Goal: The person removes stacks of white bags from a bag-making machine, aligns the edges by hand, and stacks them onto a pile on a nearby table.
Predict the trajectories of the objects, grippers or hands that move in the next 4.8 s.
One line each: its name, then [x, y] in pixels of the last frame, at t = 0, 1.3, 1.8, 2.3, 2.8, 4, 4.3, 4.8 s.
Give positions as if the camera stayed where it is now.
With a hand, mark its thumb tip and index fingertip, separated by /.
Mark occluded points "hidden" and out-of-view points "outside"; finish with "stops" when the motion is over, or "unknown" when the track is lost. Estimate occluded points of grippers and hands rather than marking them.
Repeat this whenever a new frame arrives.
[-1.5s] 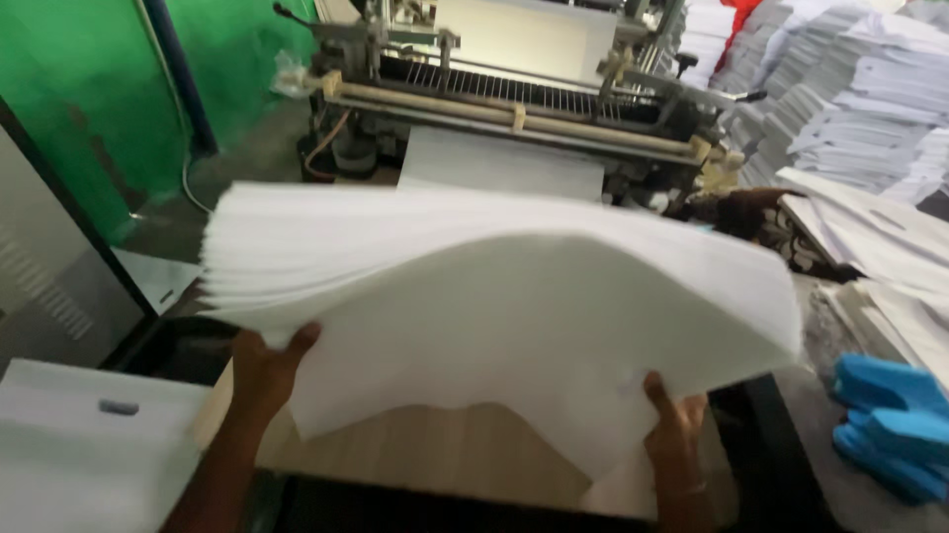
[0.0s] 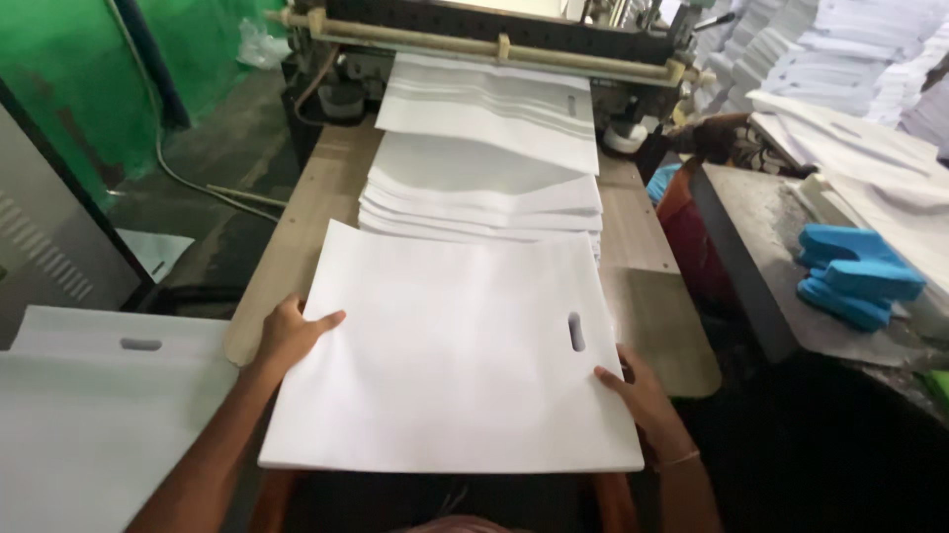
stack of white bags: [457, 352] [430, 344] [432, 349] [436, 345] [434, 343] [434, 342] [435, 344] [442, 346]
left hand: [342, 312]/[316, 300] [511, 322]/[514, 342] [529, 344]/[520, 326] [531, 340]/[520, 327] [516, 337]/[515, 328] [509, 346]/[509, 324] [527, 342]/[536, 331] [528, 331]/[548, 334]
right hand: [594, 366]/[604, 342] [576, 414]/[583, 381] [596, 408]/[622, 391] [520, 435]/[526, 399] [599, 419]/[621, 397] [626, 398]/[614, 392] [631, 398]/[611, 391] [635, 401]/[601, 398]

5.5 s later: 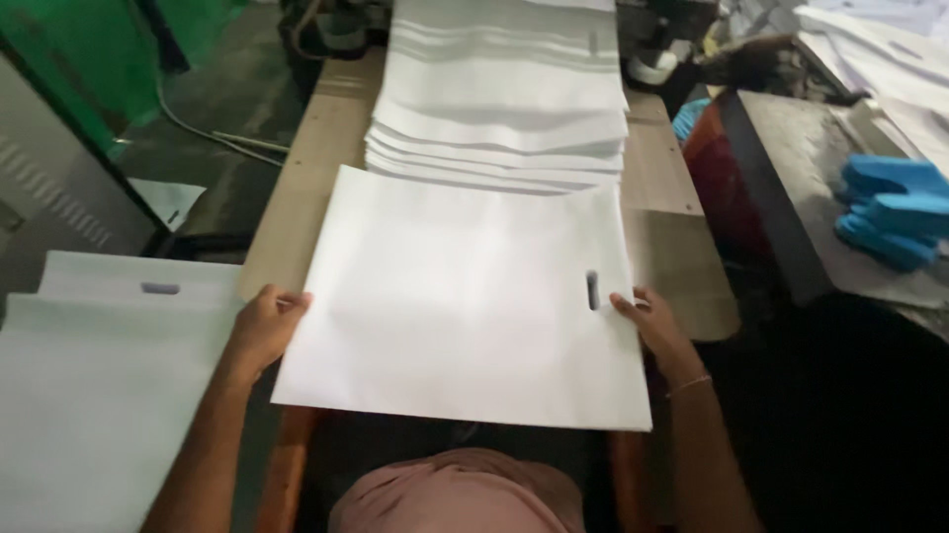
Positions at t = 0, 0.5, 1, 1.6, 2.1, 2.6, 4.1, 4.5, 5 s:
stack of white bags: [467, 299] [509, 316] [539, 130] [509, 145] [507, 120] [516, 160] [497, 288] [405, 291] [51, 417]
left hand: [309, 300]/[292, 306] [351, 263]/[348, 272] [311, 188]/[304, 162] [304, 181]/[293, 163] [290, 164]/[278, 141] [319, 189]/[298, 154] [351, 278]/[350, 268] [228, 342]/[209, 326] outside
right hand: [611, 303]/[611, 301] [612, 281]/[611, 291] [666, 210]/[686, 169] [702, 197]/[711, 149] [717, 172]/[717, 129] [705, 201]/[715, 158] [625, 327]/[640, 299] [480, 292]/[486, 240] [194, 239]/[172, 200]

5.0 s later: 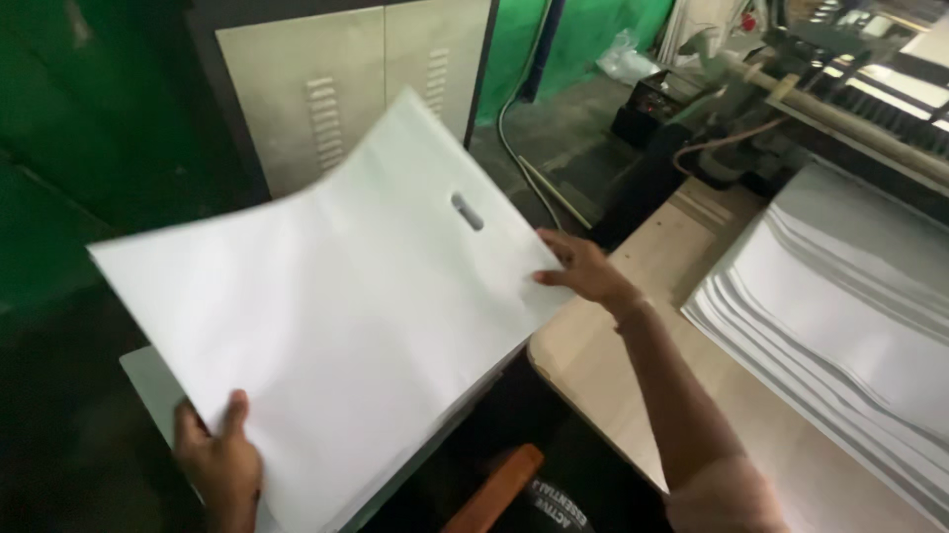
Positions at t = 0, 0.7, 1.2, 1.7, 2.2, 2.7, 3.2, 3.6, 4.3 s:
stack of white bags: [334, 311] [365, 362] [389, 291] stops
stack of white bags: [845, 318] [845, 318] [845, 318] [845, 318] [870, 324] [885, 316] [894, 326] [870, 328] [868, 322]
left hand: [238, 399]/[218, 395] [289, 422]/[268, 424] [344, 378]/[326, 362] [636, 404]/[635, 375] [778, 338]/[778, 339] [789, 354]/[792, 358] [796, 359]/[801, 355] [715, 245]/[724, 252] [728, 257]/[726, 251]
right hand: [535, 281]/[537, 238] [518, 314]/[521, 284] [775, 362]/[797, 350] outside outside outside outside/[943, 407] outside outside

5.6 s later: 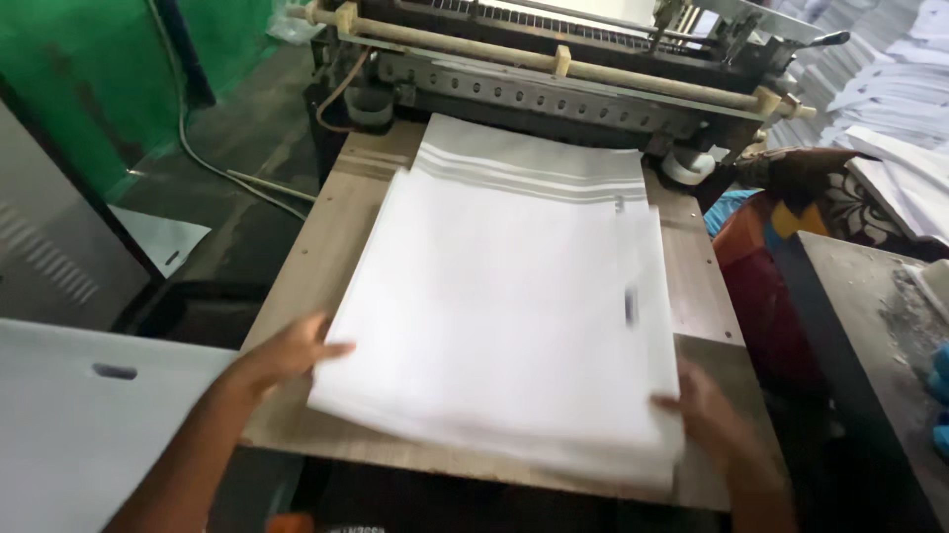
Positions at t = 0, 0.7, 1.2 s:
stack of white bags: [504, 318] [483, 436] [485, 419]
left hand: [358, 332]/[349, 313] [343, 389]/[338, 369] [383, 243]/[350, 215]
right hand: [652, 374]/[656, 356] [638, 438]/[635, 426] [651, 299]/[691, 283]

